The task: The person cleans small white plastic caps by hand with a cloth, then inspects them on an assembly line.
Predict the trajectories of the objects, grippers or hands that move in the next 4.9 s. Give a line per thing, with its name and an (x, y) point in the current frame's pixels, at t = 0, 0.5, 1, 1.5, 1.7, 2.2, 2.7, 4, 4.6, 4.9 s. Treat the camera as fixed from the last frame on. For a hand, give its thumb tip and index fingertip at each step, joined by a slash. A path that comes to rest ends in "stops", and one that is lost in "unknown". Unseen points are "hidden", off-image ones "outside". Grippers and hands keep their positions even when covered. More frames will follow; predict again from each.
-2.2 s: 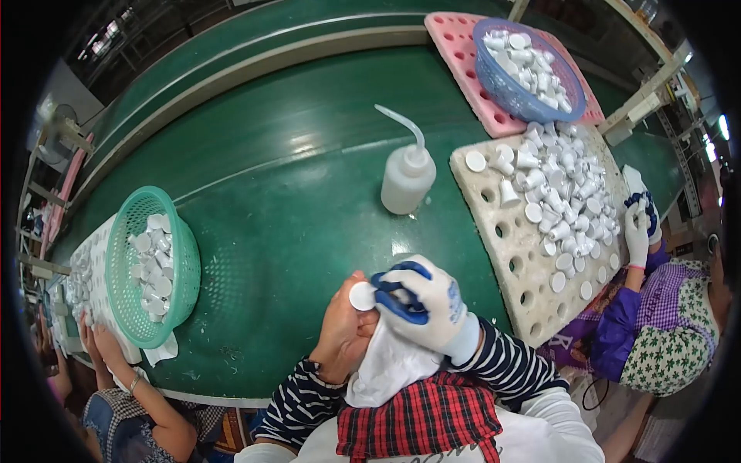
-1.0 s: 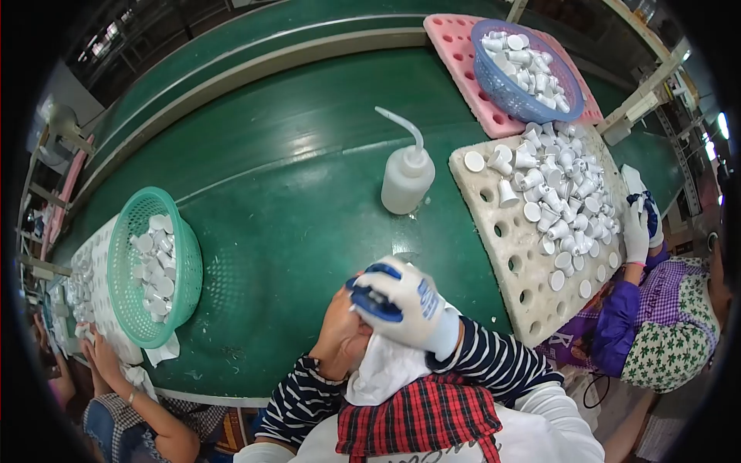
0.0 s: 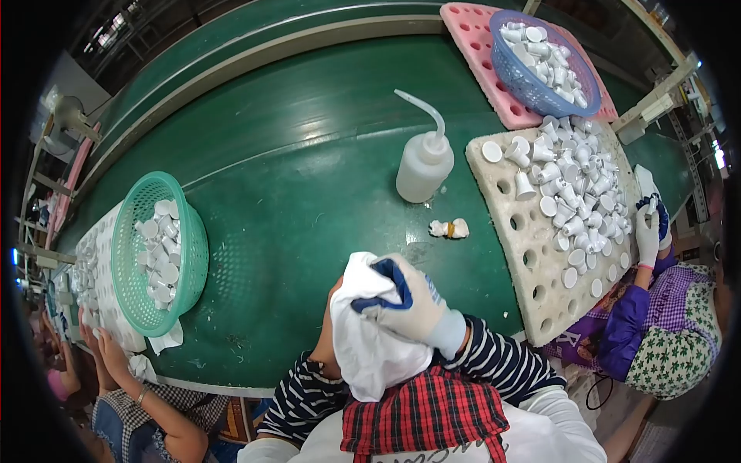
white cloth: (370, 336) (393, 331) (393, 336) (391, 334) (398, 337) (386, 345) (402, 365) (387, 340) (388, 343) (381, 323)
white plastic cap: (352, 287) (350, 287) (355, 289) (360, 293) (362, 295) (370, 296) (380, 298) hidden (392, 299) (424, 264)
left hand: (373, 283)/(378, 267) (342, 263)/(357, 276) (351, 264)/(359, 280) (362, 273)/(378, 281) (355, 268)/(368, 285) (352, 264)/(369, 272) (366, 256)/(386, 253) (397, 309)/(395, 277) (397, 310)/(397, 284) (356, 301)/(365, 276)
right hand: (357, 309)/(371, 268) (398, 299)/(413, 260) (397, 290)/(408, 264) (380, 290)/(385, 263) (398, 277)/(410, 261) (369, 300)/(376, 286) (380, 317)/(373, 267) (402, 304)/(394, 276) (401, 304)/(393, 276) (416, 282)/(416, 244)

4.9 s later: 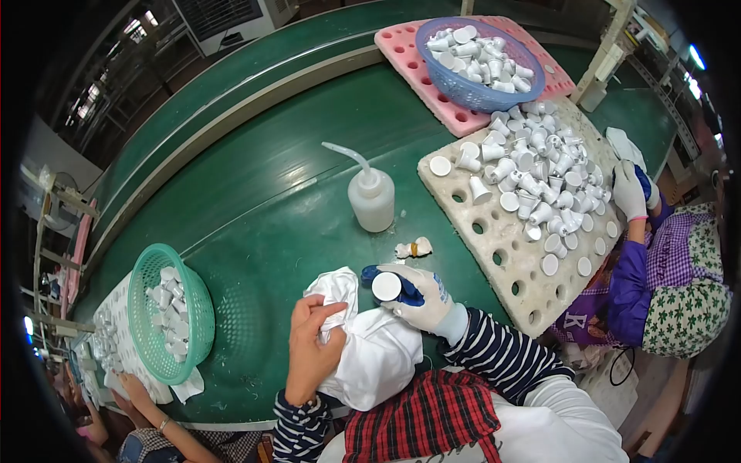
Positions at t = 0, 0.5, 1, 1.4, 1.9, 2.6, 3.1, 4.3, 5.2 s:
white cloth: (368, 345) (379, 355) stops
white plastic cap: (387, 286) (383, 293) (379, 299) (375, 302) (373, 302) (372, 303) (373, 303) (379, 294) (372, 291)
left hand: (336, 328)/(338, 305) (377, 299)/(374, 277) (371, 300)/(373, 286) (378, 309)/(372, 288) (376, 314)/(372, 291) (372, 313)/(371, 291) (374, 314)/(373, 292) (388, 309)/(376, 281) (365, 301)/(363, 282)
right hand: (383, 303)/(375, 269) (381, 303)/(375, 272) (374, 313)/(368, 279) (376, 317)/(364, 283) (375, 317)/(362, 286) (374, 317)/(363, 286) (374, 318)/(363, 287) (375, 316)/(366, 291) (390, 312)/(370, 270)

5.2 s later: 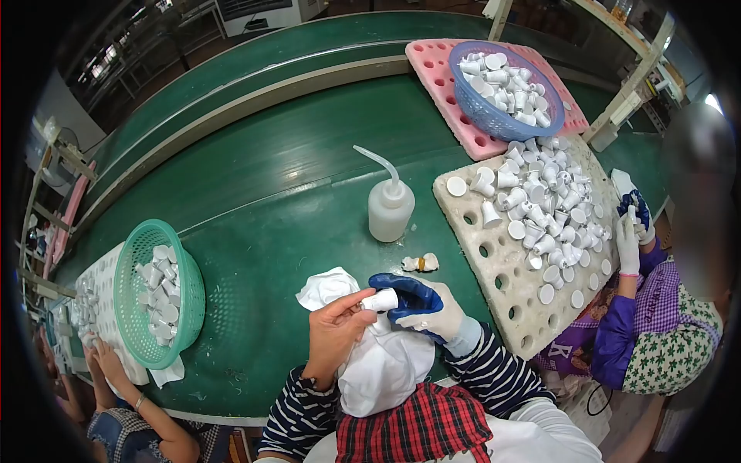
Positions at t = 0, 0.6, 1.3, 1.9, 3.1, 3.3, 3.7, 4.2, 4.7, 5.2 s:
white plastic cap: (545, 294) (545, 294) hidden hidden (363, 298) (359, 301) (359, 302) (358, 304) (368, 295) (364, 305)
left hand: (371, 310)/(370, 291) (367, 306)/(372, 292) (300, 281)/(297, 262) (393, 328)/(392, 315) (347, 294)/(361, 278) (347, 290)/(361, 284) (365, 296)/(366, 282) (349, 294)/(360, 286) (349, 296)/(360, 282) (366, 303)/(373, 284)
right hand: (397, 323)/(380, 280) (392, 308)/(373, 306) (541, 300)/(558, 275) (535, 301)/(546, 280) (368, 315)/(359, 275) (368, 318)/(356, 279) (364, 316)/(354, 280) (366, 318)/(351, 282) (365, 310)/(359, 273) (364, 316)/(356, 282)

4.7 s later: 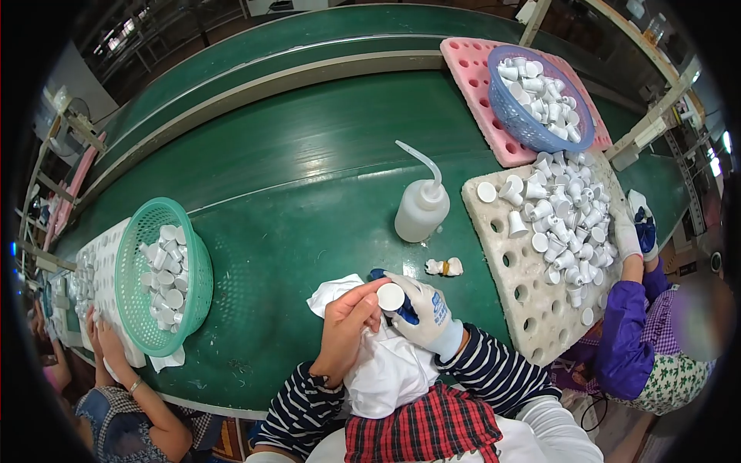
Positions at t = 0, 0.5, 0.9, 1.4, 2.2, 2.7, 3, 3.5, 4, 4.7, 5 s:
left hand: (373, 297)/(384, 283) (391, 306)/(398, 286) (380, 297)/(383, 282) (399, 312)/(394, 289) (379, 298)/(392, 292) (396, 311)/(395, 296) (390, 305)/(387, 295) (396, 312)/(391, 285) (400, 313)/(395, 287) (390, 317)/(380, 291) (384, 310)/(374, 285)
right hand: (387, 312)/(384, 273) (385, 317)/(380, 282) (387, 310)/(386, 274) (386, 318)/(381, 287) (386, 319)/(378, 281) (389, 323)/(380, 292) (385, 319)/(378, 280) (386, 315)/(377, 278) (387, 320)/(380, 279) (401, 313)/(383, 286) (402, 315)/(387, 271)

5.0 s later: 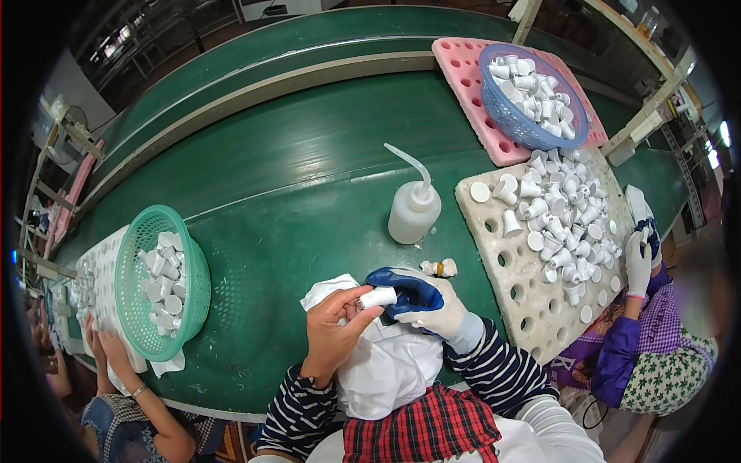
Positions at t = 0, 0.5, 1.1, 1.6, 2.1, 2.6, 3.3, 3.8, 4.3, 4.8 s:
white plastic cap: (377, 299) (377, 297) (312, 280) hidden hidden hidden hidden hidden hidden hidden
white plastic cap: (512, 223) (512, 223) (512, 223) (483, 252) (442, 289) (388, 301) (385, 306) (382, 305) (381, 307) (376, 307)
left hand: (378, 312)/(368, 288) (378, 312)/(369, 287) (312, 288)/(299, 272) (295, 286)/(282, 261) (409, 336)/(412, 301) (374, 306)/(386, 286) (374, 297)/(389, 292) (376, 299)/(389, 292) (393, 314)/(392, 293) (367, 291)/(368, 294)
right hand: (396, 317)/(380, 274) (397, 320)/(380, 274) (389, 328)/(380, 278) (514, 245)/(519, 213) (439, 311)/(445, 266) (388, 323)/(383, 282) (392, 321)/(383, 288) (390, 322)/(387, 296) (390, 323)/(384, 291) (384, 321)/(381, 284)

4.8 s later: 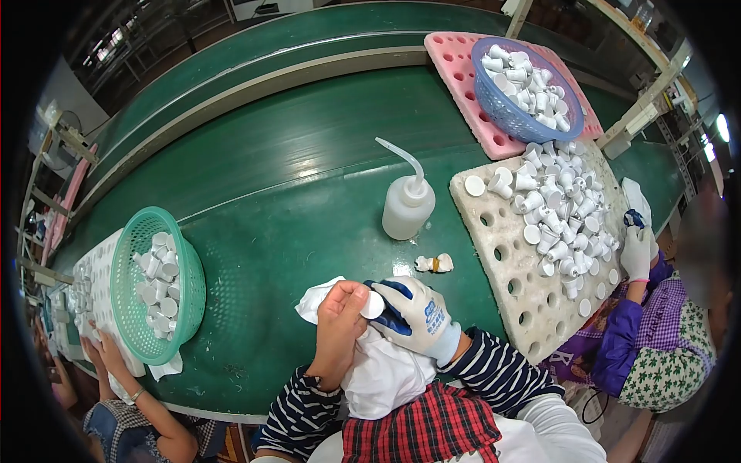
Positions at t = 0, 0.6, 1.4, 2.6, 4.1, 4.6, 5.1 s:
left hand: (362, 288)/(363, 291) (387, 310)/(383, 291) (384, 313)/(372, 284) (382, 313)/(377, 286) (356, 298)/(357, 284) (204, 287)/(192, 258) (387, 309)/(389, 299)
right hand: (380, 319)/(375, 281) (382, 322)/(375, 284) (411, 292)/(383, 281) (401, 320)/(386, 276) (392, 330)/(389, 276) (489, 227)/(498, 180) (470, 202)/(468, 173)

